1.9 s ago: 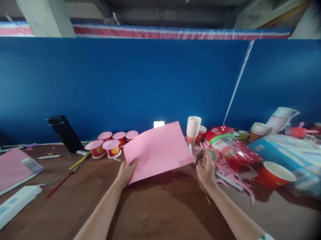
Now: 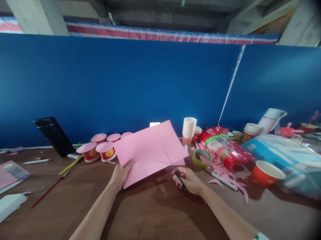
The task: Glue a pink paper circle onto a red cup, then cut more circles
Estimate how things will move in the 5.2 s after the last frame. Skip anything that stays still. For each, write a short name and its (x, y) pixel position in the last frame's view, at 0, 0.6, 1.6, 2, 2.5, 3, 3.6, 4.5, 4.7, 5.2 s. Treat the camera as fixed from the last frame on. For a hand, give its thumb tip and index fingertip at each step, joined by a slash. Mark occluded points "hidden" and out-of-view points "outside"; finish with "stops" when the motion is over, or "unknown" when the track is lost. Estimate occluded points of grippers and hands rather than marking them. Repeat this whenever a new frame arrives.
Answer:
large pink paper sheet: (149, 151) (149, 152) (149, 152) (148, 152) (152, 156) stops
left hand: (134, 161)/(133, 160) (135, 160)/(134, 160) (135, 161)/(134, 159) (135, 160)/(135, 159) (138, 162)/(139, 162) (140, 163)/(140, 162) stops

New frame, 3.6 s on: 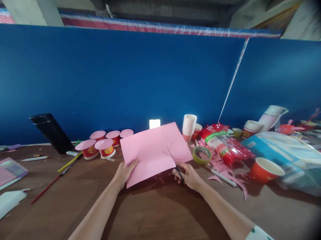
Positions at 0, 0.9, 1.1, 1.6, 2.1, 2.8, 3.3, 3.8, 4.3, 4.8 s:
large pink paper sheet: (152, 154) (152, 153) (152, 153) (152, 155) (154, 157) (154, 158) (155, 158) (155, 159) (156, 160) (157, 161)
black-handled scissors: (177, 169) (177, 168) (177, 169) (178, 169) (180, 170) (180, 167) (180, 167) (181, 166) (181, 165) (183, 164)
left hand: (139, 160)/(140, 159) (140, 160)/(139, 160) (139, 159)/(139, 159) (140, 161)/(141, 160) (143, 162)/(143, 162) (144, 162)/(144, 163) (143, 162)/(144, 161) (144, 162)/(145, 161) (146, 163)/(146, 162) (147, 164)/(147, 162)
right hand: (173, 170)/(172, 171) (174, 171)/(174, 172) (173, 171)/(173, 172) (174, 173)/(171, 168) (177, 172)/(172, 166) (176, 170)/(173, 166) (178, 172)/(172, 167) (176, 171)/(171, 166) (175, 168)/(172, 164) (176, 166)/(173, 163)

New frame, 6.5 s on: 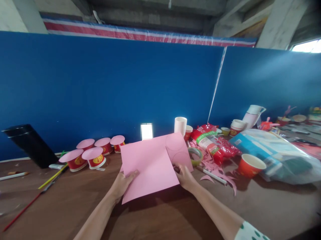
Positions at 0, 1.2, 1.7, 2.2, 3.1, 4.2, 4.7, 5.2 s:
black-handled scissors: (175, 167) (174, 165) (175, 165) (175, 165) (176, 165) (176, 164) (176, 162) (178, 161)
right hand: (169, 171)/(165, 165) (169, 169)/(167, 165) (170, 168)/(168, 164) (170, 168)/(168, 163) (171, 167)/(168, 163) (172, 166)/(169, 162) (174, 163)/(172, 161) (174, 163)/(173, 160)

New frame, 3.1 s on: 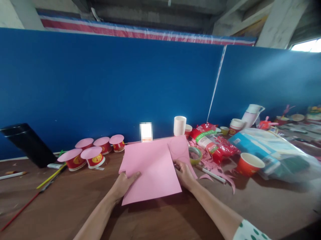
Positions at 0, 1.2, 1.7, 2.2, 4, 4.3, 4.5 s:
large pink paper sheet: (150, 171) (151, 172) (151, 172) (147, 167) (143, 164) (143, 164) (137, 161)
black-handled scissors: (175, 164) (175, 162) (176, 161) (177, 160) (188, 155) (188, 153) (189, 168)
pink paper strip with two traced circles: hidden hidden (184, 151) (184, 150) (180, 162) (179, 159) (181, 178)
yellow-green tape roll: (195, 155) (195, 155) (195, 155) (195, 155) hidden hidden (195, 166)
left hand: (141, 172)/(139, 171) (141, 173)/(140, 174) (142, 173)/(139, 175) (139, 169)/(138, 167) (136, 168)/(136, 164) (136, 168)/(136, 164) (132, 167)/(134, 165)
right hand: (170, 166)/(167, 162) (172, 165)/(168, 161) (173, 162)/(171, 160) (174, 162)/(172, 159) (191, 160)/(187, 153) (192, 160)/(188, 152) (196, 178)/(190, 169)

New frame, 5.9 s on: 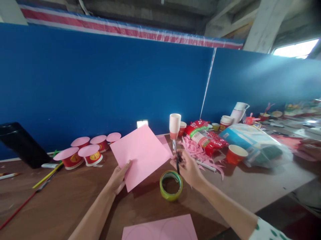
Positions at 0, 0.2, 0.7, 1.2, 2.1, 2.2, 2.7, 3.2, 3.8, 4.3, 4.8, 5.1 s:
large pink paper sheet: (140, 155) (143, 157) (147, 160) (191, 151) (197, 141) stops
black-handled scissors: (177, 157) (169, 153) (174, 150) (205, 137) (178, 180) (176, 183) (173, 215) (179, 237) (155, 160) (158, 158) (160, 158) (163, 155)
pink paper strip with two traced circles: (160, 231) (160, 231) (160, 231) (160, 231) (160, 231) (160, 231) (160, 231) outside (139, 155) (145, 169) (148, 164) (148, 167)
yellow-green tape roll: (171, 185) (171, 185) (171, 185) (171, 185) (170, 184) (170, 182) (178, 161) stops
left hand: (133, 163)/(135, 160) (136, 165)/(138, 161) (138, 166)/(141, 163) (138, 164)/(141, 162) (138, 165)/(141, 163) (138, 165)/(141, 163) (138, 165)/(141, 163) (138, 165)/(141, 163) (137, 164)/(139, 162) (138, 166)/(141, 166) (145, 177)/(148, 166) (140, 180)/(146, 171)
right hand: (172, 163)/(173, 155) (167, 158)/(169, 150) (168, 153)/(170, 148) (201, 143)/(201, 138) (183, 185)/(176, 178) (186, 184)/(176, 180) (190, 222)/(175, 213) outside/(176, 231) (150, 165)/(153, 154) (152, 162)/(155, 155) (154, 160)/(158, 152) (157, 156)/(162, 148)

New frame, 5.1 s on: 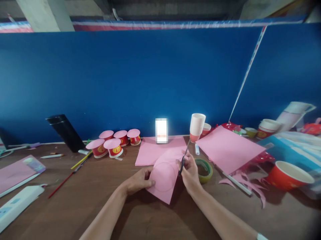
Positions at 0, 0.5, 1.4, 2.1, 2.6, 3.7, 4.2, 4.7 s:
black-handled scissors: (183, 160) (184, 161) (188, 160) (186, 161) (183, 162) (166, 174) (168, 172) (167, 171)
pink paper strip with two traced circles: (167, 173) (165, 164) (168, 157) (166, 155) (163, 155) (148, 144) (155, 148) (157, 150)
left hand: (157, 184)/(163, 175) (150, 167)/(152, 159) (157, 173)/(159, 164) (155, 166)/(155, 163) (153, 163)/(152, 162) (139, 155)/(137, 154) (144, 157)/(144, 156) (145, 158)/(145, 158)
right hand: (177, 160)/(182, 152) (178, 160)/(187, 150) (181, 158)/(187, 155) (178, 161)/(183, 156) (176, 162)/(180, 159) (163, 179)/(161, 172) (164, 176)/(162, 170) (164, 176)/(162, 170)

